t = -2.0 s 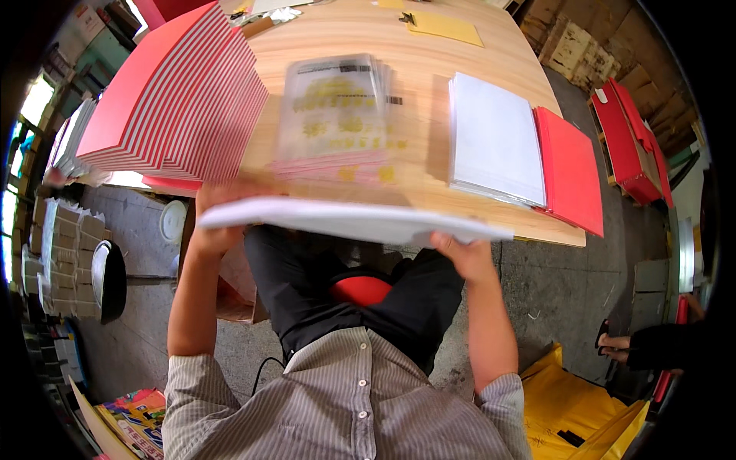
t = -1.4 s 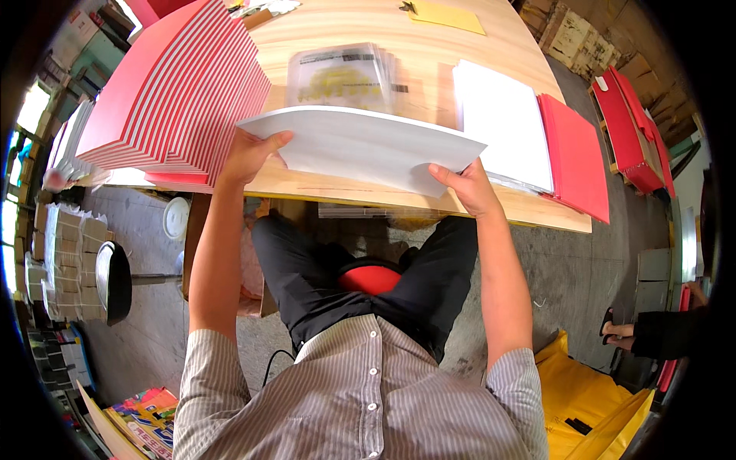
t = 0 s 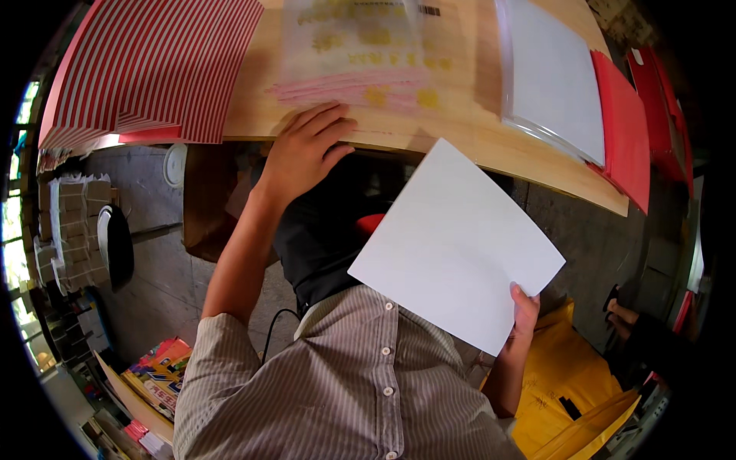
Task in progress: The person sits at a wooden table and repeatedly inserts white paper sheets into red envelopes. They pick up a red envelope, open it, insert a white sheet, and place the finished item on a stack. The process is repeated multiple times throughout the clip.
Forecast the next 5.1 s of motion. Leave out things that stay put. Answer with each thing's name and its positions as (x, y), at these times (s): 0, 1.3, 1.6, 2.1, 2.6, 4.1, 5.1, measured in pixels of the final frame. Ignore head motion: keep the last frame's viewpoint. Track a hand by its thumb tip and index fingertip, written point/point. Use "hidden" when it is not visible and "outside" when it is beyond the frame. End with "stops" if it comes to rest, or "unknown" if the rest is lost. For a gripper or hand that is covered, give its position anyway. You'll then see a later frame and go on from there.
bundle of white paper sheets: (460, 244) (430, 251) (436, 247) (475, 243) stops
clear printed plastic bag: (351, 48) (377, 60) (377, 56) (376, 62) (376, 62) (390, 80) (383, 82)
left hand: (346, 148)/(351, 124) (352, 135)/(355, 129) (370, 135)/(368, 135) (382, 169)/(381, 166) (385, 178)/(386, 177) (388, 175)/(393, 171) (365, 195)/(365, 187)
right hand: (514, 285)/(519, 260) (493, 286)/(499, 259) (497, 284)/(502, 258) (519, 293)/(526, 273) (519, 292)/(527, 274) (517, 295)/(527, 278) (514, 293)/(520, 278)

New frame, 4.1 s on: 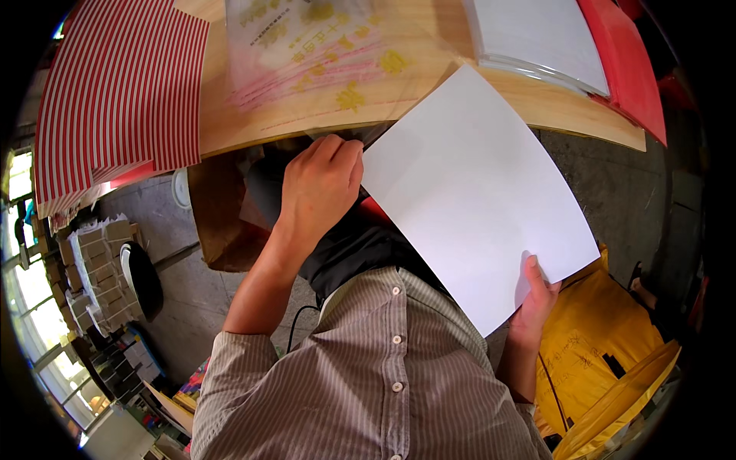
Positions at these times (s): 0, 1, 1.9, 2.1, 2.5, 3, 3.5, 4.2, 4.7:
bundle of white paper sheets: (483, 198) (477, 199) (473, 198) (470, 199) (474, 197) (471, 200) (467, 197) (461, 197) (442, 165)
clear printed plastic bag: (316, 55) (315, 59) (314, 56) (308, 58) (302, 65) (311, 59) (315, 53) (335, 67) (372, 81)
left hand: (355, 154)/(358, 148) (337, 179)/(335, 171) (396, 194)/(383, 163) (389, 207)/(382, 169) (338, 191)/(356, 164) (372, 178)/(370, 163) (365, 156)/(397, 140) (413, 185)/(437, 182) (439, 215)/(451, 205)
right hand: (532, 258)/(542, 237) (529, 256)/(535, 237) (527, 254)/(532, 231) (526, 254)/(530, 230) (530, 253)/(528, 229) (528, 255)/(528, 231) (521, 262)/(525, 234) (516, 264)/(516, 230) (496, 235)/(502, 202)

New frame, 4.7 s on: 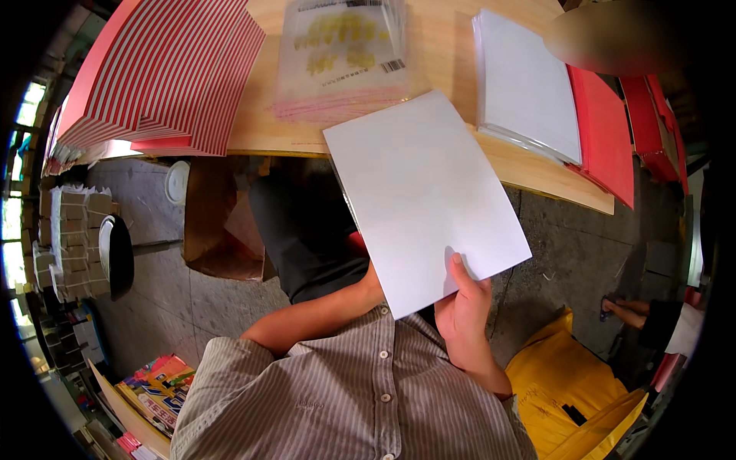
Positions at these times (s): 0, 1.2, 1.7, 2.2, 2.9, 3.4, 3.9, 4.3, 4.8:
bundle of white paper sheets: (421, 198) (405, 145) (389, 96) (375, 96) (370, 103) stops
clear printed plastic bag: (379, 127) (402, 136) (391, 106) (377, 105) (371, 111) stops
thin adhesive backing strip: hidden hidden hidden hidden (385, 185) (342, 192) (344, 193) (342, 193) (308, 226)
left hand: (411, 244)/(423, 238) (403, 229)/(407, 217) (396, 202)/(402, 195) (377, 183)/(389, 183) (325, 194)/(336, 194) (430, 186)/(437, 171) (439, 177)/(441, 172) (431, 181)/(439, 179) (285, 258)/(284, 256)
right hand: (457, 255)/(465, 233) (426, 204)/(428, 181) (404, 147)/(410, 128) (399, 150)/(397, 137) (448, 185)/(440, 181) (444, 180)/(440, 174) (449, 181)/(442, 174) (451, 170)/(442, 172) (456, 172)/(450, 175)

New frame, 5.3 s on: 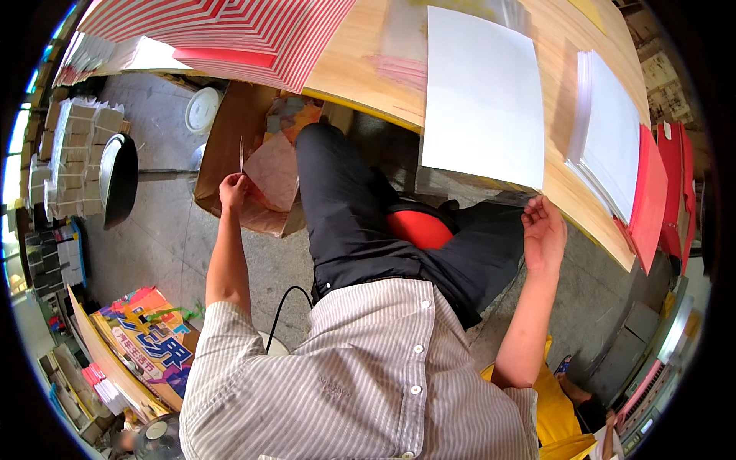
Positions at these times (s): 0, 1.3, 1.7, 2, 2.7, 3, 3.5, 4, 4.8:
bundle of white paper sheets: (485, 98) (497, 103) (494, 99) (490, 97) (493, 98) (489, 99) (495, 100) (515, 98) (621, 145)
clear printed plastic bag: (485, 103) (497, 103) (494, 99) (490, 97) (493, 98) (489, 99) (495, 100) (515, 98) (621, 145)
left hand: (245, 173)/(245, 173) (435, 169)/(436, 161) (428, 153)/(424, 150) (424, 149)/(416, 146) (437, 186)/(457, 150) (390, 168)/(391, 132) (428, 144)/(433, 148) (431, 166)/(435, 156) (586, 158)/(579, 130)
right hand: (548, 199)/(541, 200) (524, 188)/(528, 182) (526, 172)/(530, 170) (530, 168)/(535, 170) (486, 186)/(497, 160) (525, 186)/(534, 166) (494, 178)/(480, 175) (513, 176)/(501, 169) (617, 199)/(604, 200)

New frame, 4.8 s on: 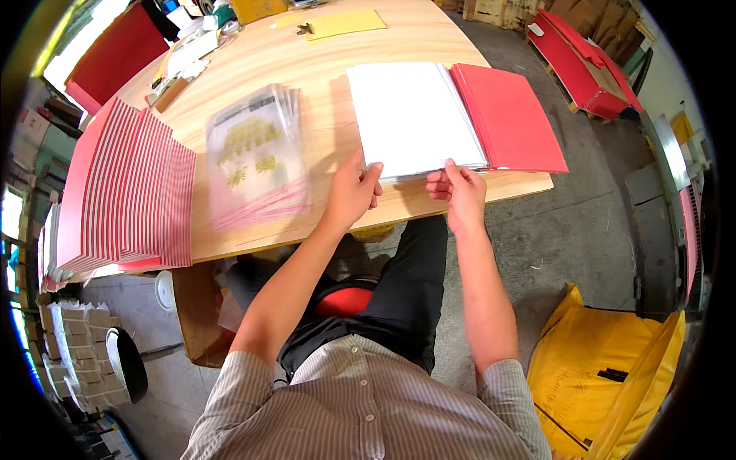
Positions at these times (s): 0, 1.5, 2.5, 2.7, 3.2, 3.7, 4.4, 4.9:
bundle of white paper sheets: (414, 117) (397, 117) stops
clear printed plastic bag: (414, 117) (397, 117) stops
red paper sheets: (81, 178) (81, 178) (88, 204) (87, 202) (88, 199) (88, 197) (88, 196) (91, 177)
left hand: (383, 164)/(372, 146) (165, 270)/(139, 254) (85, 253)/(78, 226) (86, 255)/(78, 226) (87, 253)/(79, 224) (87, 253)/(79, 225) (86, 254)/(79, 225) (80, 248)/(82, 226)
right hand: (451, 158)/(442, 171) (311, 207)/(301, 187) (298, 214)/(291, 189) (298, 214)/(291, 190) unknown

